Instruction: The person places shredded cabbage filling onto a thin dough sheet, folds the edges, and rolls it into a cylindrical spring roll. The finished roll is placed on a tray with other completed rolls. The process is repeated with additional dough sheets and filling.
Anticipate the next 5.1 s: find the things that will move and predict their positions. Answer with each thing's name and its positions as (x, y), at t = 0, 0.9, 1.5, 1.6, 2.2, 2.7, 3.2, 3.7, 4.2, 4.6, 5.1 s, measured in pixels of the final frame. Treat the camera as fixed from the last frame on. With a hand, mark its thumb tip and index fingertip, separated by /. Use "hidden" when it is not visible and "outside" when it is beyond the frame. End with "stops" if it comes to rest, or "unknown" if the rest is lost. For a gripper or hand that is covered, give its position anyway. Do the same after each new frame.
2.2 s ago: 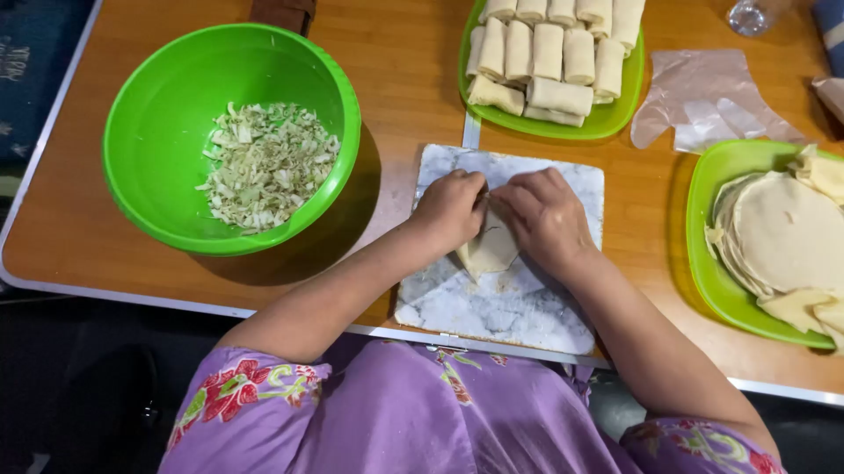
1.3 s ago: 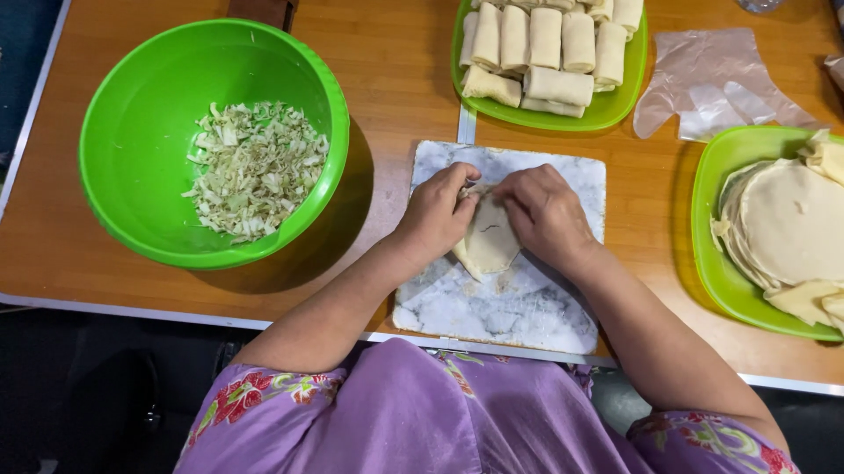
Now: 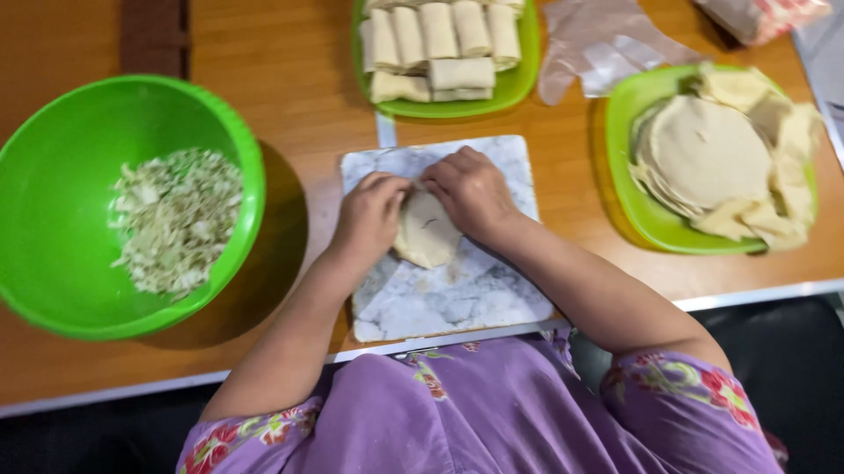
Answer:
left hand: (399, 195)/(406, 185) (403, 208)/(401, 190) (388, 208)/(391, 183) (392, 211)/(395, 184) (394, 223)/(397, 186) (388, 221)/(395, 189) (386, 221)/(393, 206) (398, 251)/(405, 234) (393, 255)/(394, 237) (395, 276)/(387, 266) (401, 274)/(384, 265)
right hand: (430, 187)/(429, 180) (436, 204)/(438, 199) (455, 204)/(438, 198) (447, 219)/(430, 212) (440, 231)/(417, 216) (422, 257)/(400, 239) (436, 212)/(418, 196) (445, 231)/(429, 224) (440, 280)/(421, 274) (434, 236)/(419, 232) (438, 239)/(412, 233)

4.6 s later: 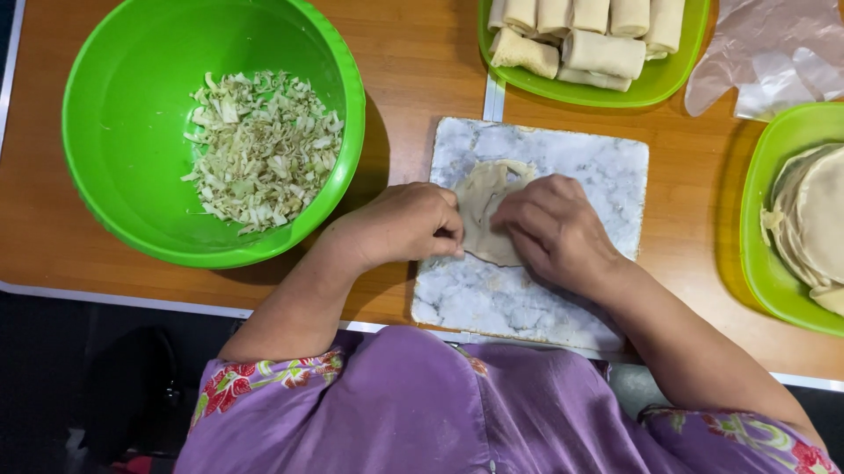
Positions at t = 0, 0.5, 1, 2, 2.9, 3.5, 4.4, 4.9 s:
thin pale dough sheet: (491, 211) (493, 211) (503, 222) (508, 213) (505, 199) (504, 208) (521, 147) (510, 192)
left hand: (458, 257)/(452, 244) (466, 258)/(449, 242) (467, 245)/(464, 236) (487, 201)/(489, 147) (475, 191)/(475, 181) (483, 201)/(478, 184) (486, 165)/(501, 152) (484, 257)/(504, 216)
right hand: (513, 229)/(500, 221) (514, 232)/(489, 218) (547, 194)/(533, 183) (504, 185)/(507, 172) (513, 183)/(508, 132) (513, 189)/(513, 169) (543, 175)/(548, 166) (563, 194)/(566, 169)

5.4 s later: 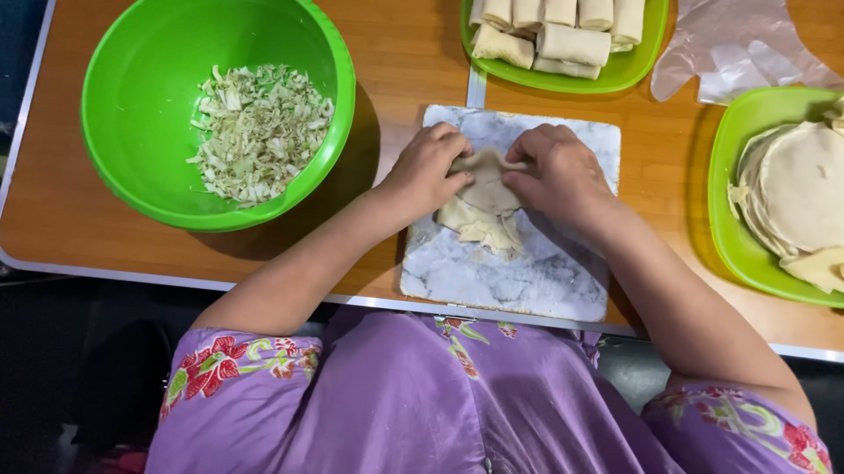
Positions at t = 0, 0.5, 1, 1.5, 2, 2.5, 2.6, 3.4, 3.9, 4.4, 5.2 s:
thin pale dough sheet: (483, 199) (487, 193) (486, 194) (487, 196) (491, 209) (493, 203) (492, 204) outside outside (568, 138) (485, 183)
left hand: (472, 178)/(468, 152) (479, 166)/(478, 150) (469, 159)/(476, 137) (470, 167)/(480, 144) (490, 178)/(499, 148) (482, 180)/(494, 150) (482, 178)/(493, 147) (468, 153)/(479, 128) (460, 155)/(475, 131) (478, 101)/(531, 111) (451, 203)/(461, 182)
right hand: (508, 179)/(515, 159) (519, 174)/(523, 149) (523, 172)/(528, 148) (527, 170)/(527, 152) (503, 180)/(510, 152) (503, 196)/(504, 165) (505, 186)/(506, 166) outside outside (630, 121)/(625, 119) (507, 161)/(509, 165)

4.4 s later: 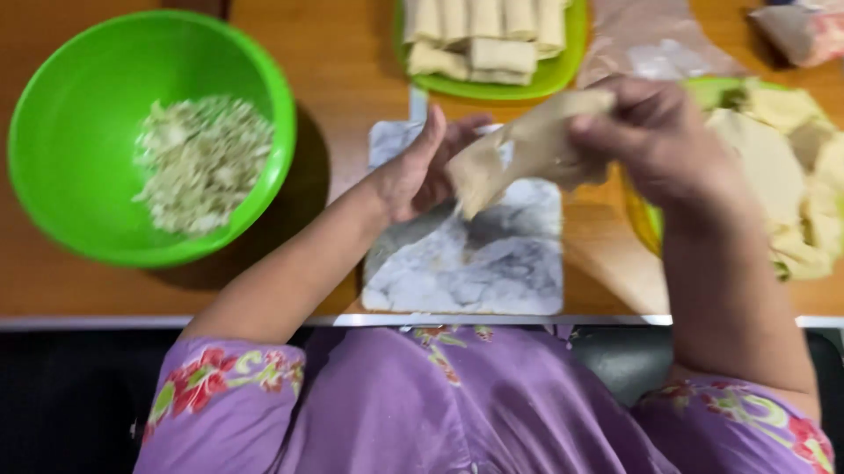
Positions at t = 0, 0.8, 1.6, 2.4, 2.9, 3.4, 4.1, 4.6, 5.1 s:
thin pale dough sheet: (527, 147) (458, 194) (543, 134) (468, 198) (491, 218) stops
torn piece of pale dough: hidden hidden (373, 220) (400, 205) (476, 208) (493, 180) (480, 194) stops
left hand: (440, 119)/(493, 123) (426, 216)/(433, 196) (378, 210)/(388, 197) (404, 197)/(420, 186) (474, 179)/(493, 178) (483, 190)/(484, 179) (475, 175)/(492, 174) (469, 186)/(480, 177) (476, 195)/(487, 183)
right hand: (582, 128)/(577, 126) (476, 171)/(478, 176) (535, 141)/(541, 128) (479, 193)/(459, 163) (490, 194)/(482, 165) (516, 175)/(521, 157) (502, 182)/(507, 160) (515, 169)/(519, 148) (515, 173)/(517, 154)

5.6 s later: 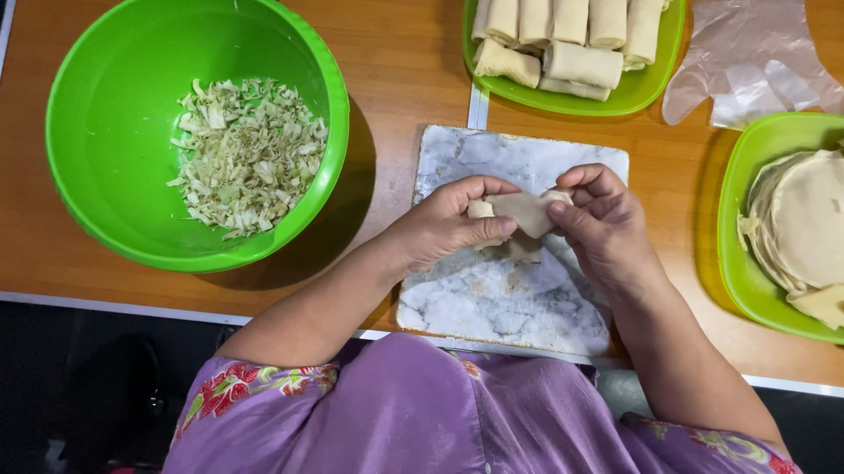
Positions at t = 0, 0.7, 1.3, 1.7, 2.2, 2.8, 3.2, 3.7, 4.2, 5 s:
torn piece of pale dough: (520, 213) (529, 211) (553, 204) (545, 207) (562, 202) (627, 184) (504, 227) (498, 215) (488, 229) (486, 226)
left hand: (510, 225)/(523, 196) (486, 220)/(512, 189) (491, 204)/(523, 197) (505, 213)/(511, 205) (499, 227)/(523, 201) (476, 195)/(499, 173) (489, 212)/(514, 200) (474, 215)/(474, 205) (466, 221)/(467, 208) (464, 218)/(460, 205)
right hand: (557, 203)/(564, 182) (579, 197)/(591, 177) (607, 192)/(625, 166) (596, 196)/(614, 171) (617, 184)/(635, 164) (645, 174)/(667, 156) (526, 219)/(528, 195) (522, 218)/(529, 199) (512, 233)/(520, 210) (513, 232)/(515, 215)

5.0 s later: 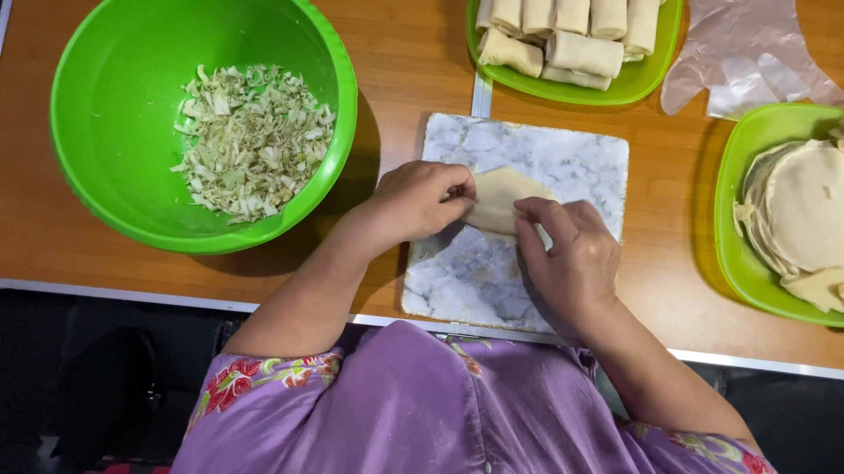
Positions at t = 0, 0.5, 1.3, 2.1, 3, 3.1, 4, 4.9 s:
left hand: (472, 207)/(467, 195) (471, 200)/(467, 195) (469, 197)/(462, 183) (467, 194)/(460, 182) (471, 209)/(467, 190) (474, 203)/(468, 189) (471, 200)/(477, 185) (465, 143)/(482, 136)
right hand: (522, 220)/(525, 203) (512, 234)/(508, 214) (506, 240)/(496, 217) (502, 221)/(510, 212) (515, 222)/(516, 196) (511, 219)/(514, 193) (519, 224)/(510, 211) (511, 216)/(513, 198)

